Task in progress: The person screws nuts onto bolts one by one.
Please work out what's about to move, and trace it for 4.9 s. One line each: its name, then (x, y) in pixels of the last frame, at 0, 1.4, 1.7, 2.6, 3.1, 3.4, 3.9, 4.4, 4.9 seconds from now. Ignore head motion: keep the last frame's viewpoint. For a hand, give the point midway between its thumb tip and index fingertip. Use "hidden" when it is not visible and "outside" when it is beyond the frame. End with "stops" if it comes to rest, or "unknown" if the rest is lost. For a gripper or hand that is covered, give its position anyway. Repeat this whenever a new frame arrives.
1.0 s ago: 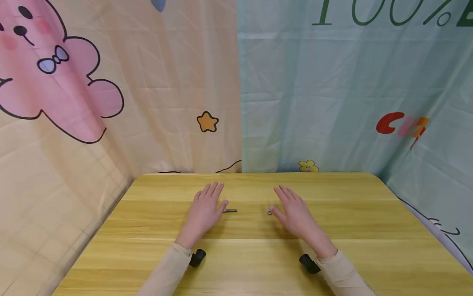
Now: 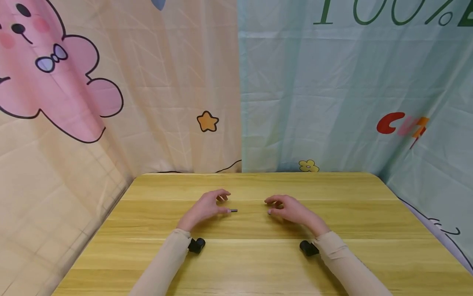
metal bolt: (231, 211) (230, 211) (230, 211) (233, 199) (234, 195) (237, 194) (239, 192) (240, 188) (242, 186)
small metal nut: (269, 212) (269, 212) (269, 212) (270, 210) (271, 201) (271, 198) (269, 193) (266, 190) (263, 187)
left hand: (229, 205) (225, 212) (224, 213) (225, 202) (227, 198) (230, 197) (231, 194) (232, 191) (234, 188)
right hand: (265, 208) (267, 215) (266, 215) (268, 210) (270, 204) (269, 200) (267, 194) (264, 192) (261, 190)

